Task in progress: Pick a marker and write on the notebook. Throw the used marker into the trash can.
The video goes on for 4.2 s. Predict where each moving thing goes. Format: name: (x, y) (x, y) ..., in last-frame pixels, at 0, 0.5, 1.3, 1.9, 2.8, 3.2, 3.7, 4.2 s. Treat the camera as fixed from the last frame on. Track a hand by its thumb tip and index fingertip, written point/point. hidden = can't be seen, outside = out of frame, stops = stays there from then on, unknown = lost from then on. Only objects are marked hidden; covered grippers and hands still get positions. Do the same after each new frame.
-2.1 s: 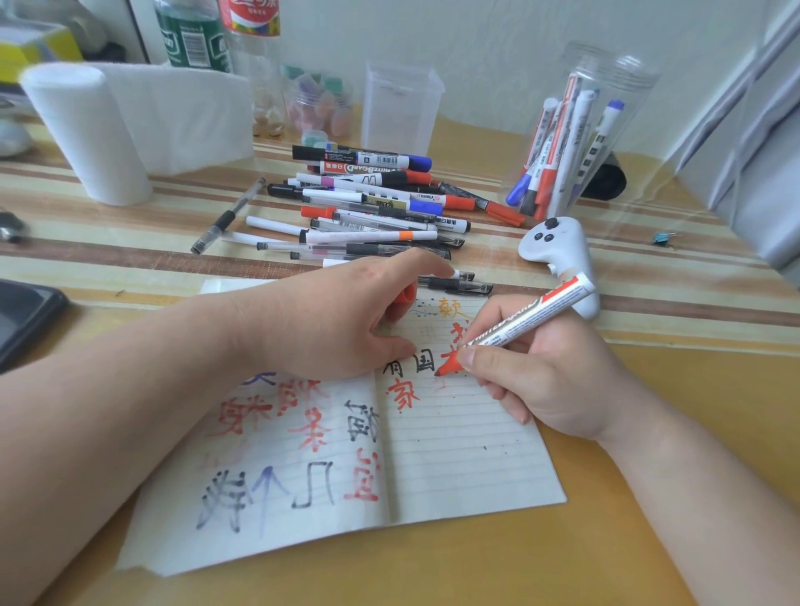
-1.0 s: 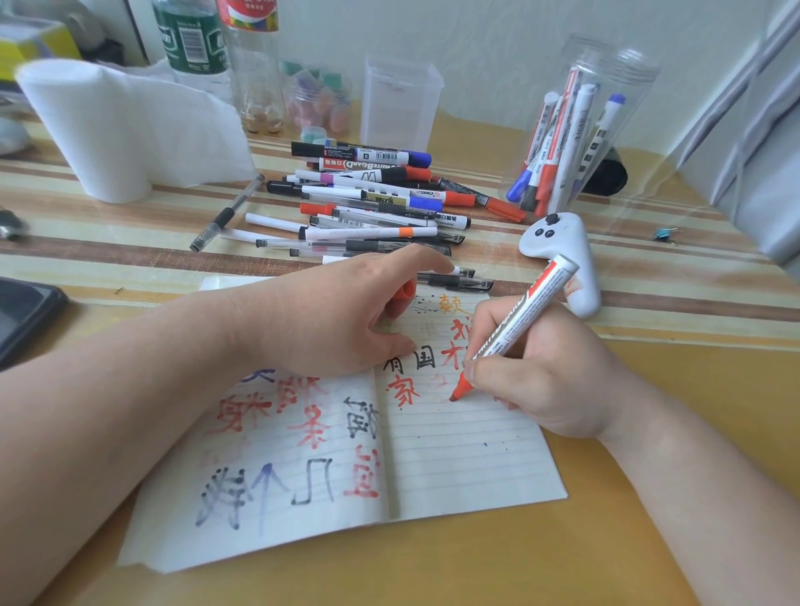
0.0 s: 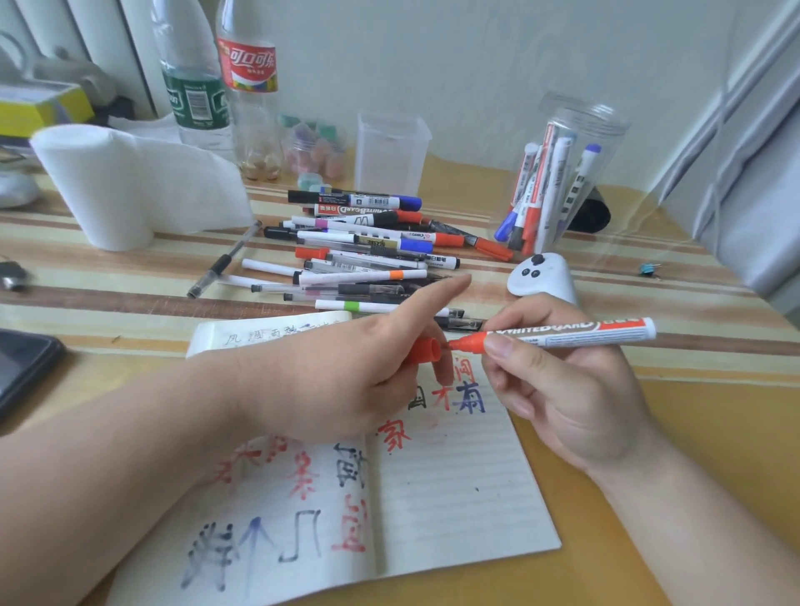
red whiteboard marker: (556, 335) (515, 341) (476, 329) (322, 283) outside hidden hidden hidden
left hand: (407, 363)/(464, 279) (449, 354)/(444, 345) (443, 334)/(426, 330) (275, 359)/(279, 330) unknown
right hand: (494, 343)/(484, 337) (527, 325)/(458, 324) (488, 328)/(493, 348) (333, 258)/(337, 274) unknown

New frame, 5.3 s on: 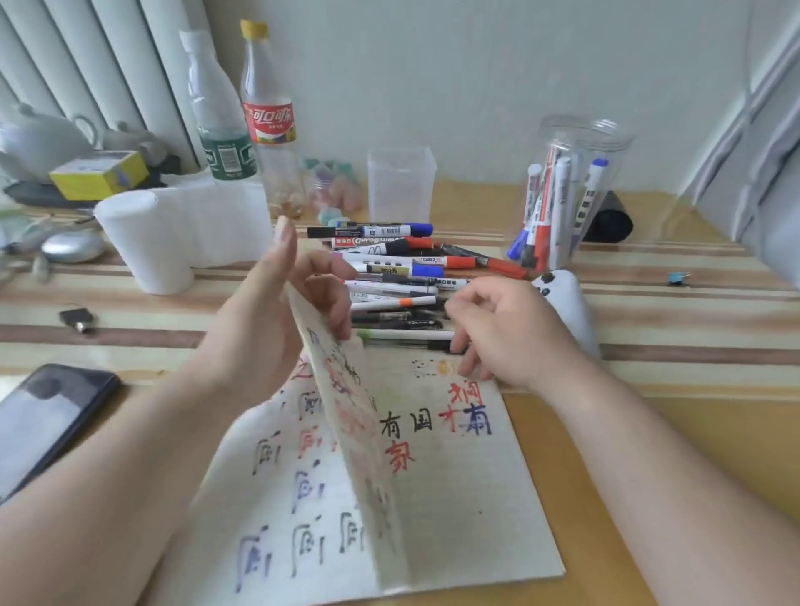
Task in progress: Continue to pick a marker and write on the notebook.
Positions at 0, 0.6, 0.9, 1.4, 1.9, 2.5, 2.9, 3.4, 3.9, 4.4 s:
white marker with black cap: (431, 282) (431, 282) (431, 282) (431, 282) (427, 281) (442, 294) (484, 340) (524, 361) (502, 390) (492, 386)
left hand: (309, 233)/(351, 289) (412, 401)/(388, 380) (383, 358)/(367, 335) (373, 313)/(360, 295) (370, 311)/(362, 291) (395, 305)/(395, 312) (438, 361)/(426, 359) (407, 348)/(454, 348) (414, 418)/(427, 415) (420, 419)/(433, 414)
right hand: (450, 298)/(445, 313) (439, 340)/(437, 326) (439, 341)/(435, 317) (462, 293)/(458, 279) (464, 279)/(442, 265) (487, 285)/(486, 270) (456, 337)/(447, 345) (515, 358)/(483, 363) (443, 427)/(441, 421) (426, 435)/(441, 435)

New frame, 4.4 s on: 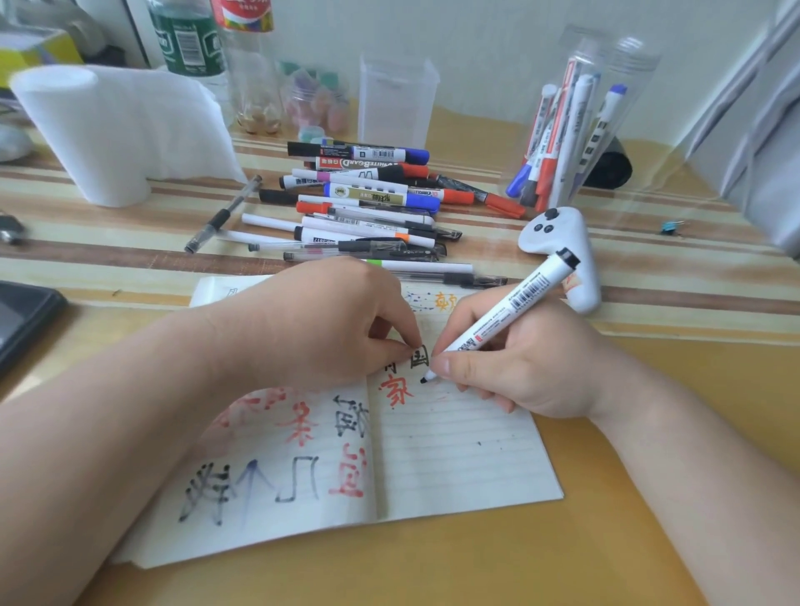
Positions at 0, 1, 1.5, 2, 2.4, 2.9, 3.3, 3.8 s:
white marker with black cap: (502, 314) (503, 316) (519, 301) (511, 317) (512, 323) stops
left hand: (421, 348)/(434, 344) (419, 349)/(435, 344) (416, 351)/(432, 345) (418, 351)/(434, 345) (418, 350)/(434, 344) (415, 350)/(431, 344) (413, 351)/(428, 344) (375, 307)/(436, 275)
right hand: (429, 363)/(444, 364) (434, 362)/(450, 364) (452, 352)/(464, 354) (439, 369)/(455, 368) (442, 379)/(450, 371) (443, 377)/(452, 374) (446, 372)/(459, 371) (454, 381)/(468, 379)

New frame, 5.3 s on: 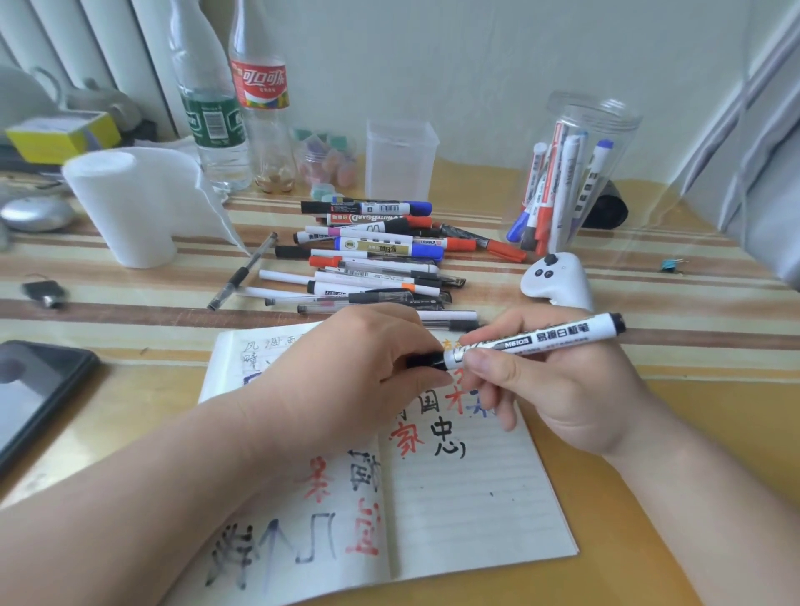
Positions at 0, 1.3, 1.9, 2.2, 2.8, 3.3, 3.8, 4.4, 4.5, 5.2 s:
white marker with black cap: (519, 344) outside hidden hidden hidden hidden hidden hidden hidden hidden
white marker with black cap and bold print: (376, 281) (376, 281) (376, 281) (376, 281) (376, 281) (376, 281) (376, 281) (385, 281) (387, 282) (422, 241)
thin white pen with green band: (431, 315) (431, 315) (431, 315) (431, 315) (412, 315) (412, 318) (408, 317) (454, 339) stops
left hand: (444, 368)/(428, 377) (429, 318)/(425, 324) (389, 297)/(395, 302) (385, 302)/(394, 301) (366, 301)/(376, 278) (361, 300)/(359, 263) (370, 302)/(364, 284) (382, 302)/(381, 281) (385, 307)/(381, 283) (405, 331)/(390, 327)
right hand: (476, 355)/(466, 357) (646, 22)/(643, 54) (479, 229)/(482, 222) (493, 311)/(462, 292) (449, 309)/(444, 281) (443, 325)/(433, 290) (431, 315)/(436, 296) (441, 284)/(424, 266) (441, 288)/(423, 277) (477, 244)/(478, 245)

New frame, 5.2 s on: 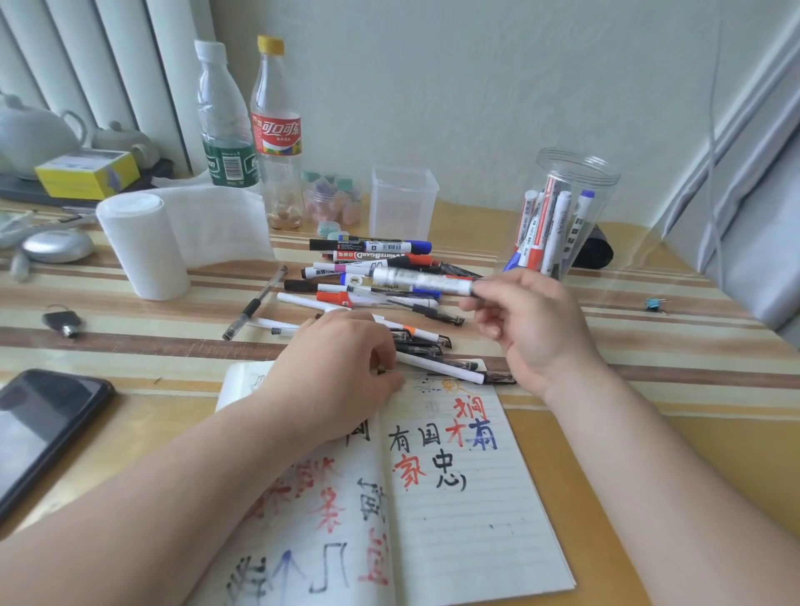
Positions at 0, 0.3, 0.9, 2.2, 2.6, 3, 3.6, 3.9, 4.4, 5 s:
white marker with black cap and bold print: (425, 282) (463, 295) (466, 319) (511, 323) (546, 391) (538, 410) (536, 409) (540, 402) (534, 415) (542, 405)
left hand: (408, 365)/(394, 361) (424, 322)/(424, 333) (415, 344)/(415, 338) (464, 383)/(477, 364) (389, 373)/(438, 353) (431, 403)/(450, 360) (434, 412)/(450, 394) stops
right hand: (475, 285)/(476, 286) (448, 332)/(430, 307) (431, 329)/(432, 324) (485, 328)/(488, 338) (507, 406)/(490, 407) (494, 437)/(485, 435) (481, 442)/(501, 433) (490, 435)/(509, 429) (485, 452)/(496, 441) (491, 437)/(510, 432)

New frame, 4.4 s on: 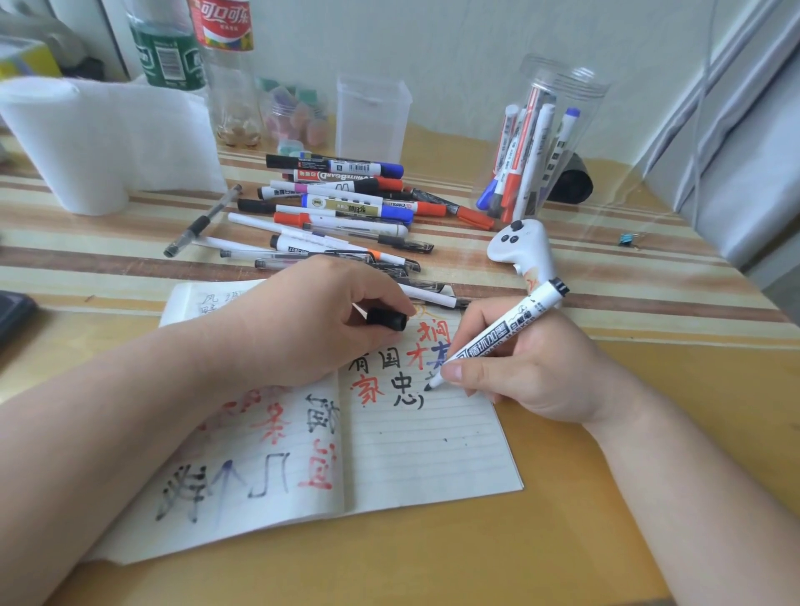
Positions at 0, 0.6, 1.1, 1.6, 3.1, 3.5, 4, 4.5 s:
white marker with black cap and bold print: (498, 334) (507, 324) (507, 330) (503, 337) (495, 312) (491, 302) (465, 251) outside
left hand: (398, 331)/(418, 313) (399, 333)/(419, 313) (398, 334)/(419, 319) (395, 335)/(418, 315) (428, 324)/(447, 309) (425, 323)/(412, 326) (413, 286)/(426, 263) (399, 256)/(376, 279)
right hand: (446, 369)/(459, 360) (453, 356)/(473, 352) (452, 363)/(471, 359) (451, 377)/(470, 374) (469, 311)/(440, 302) (457, 291)/(469, 323) (471, 250)/(463, 263) outside

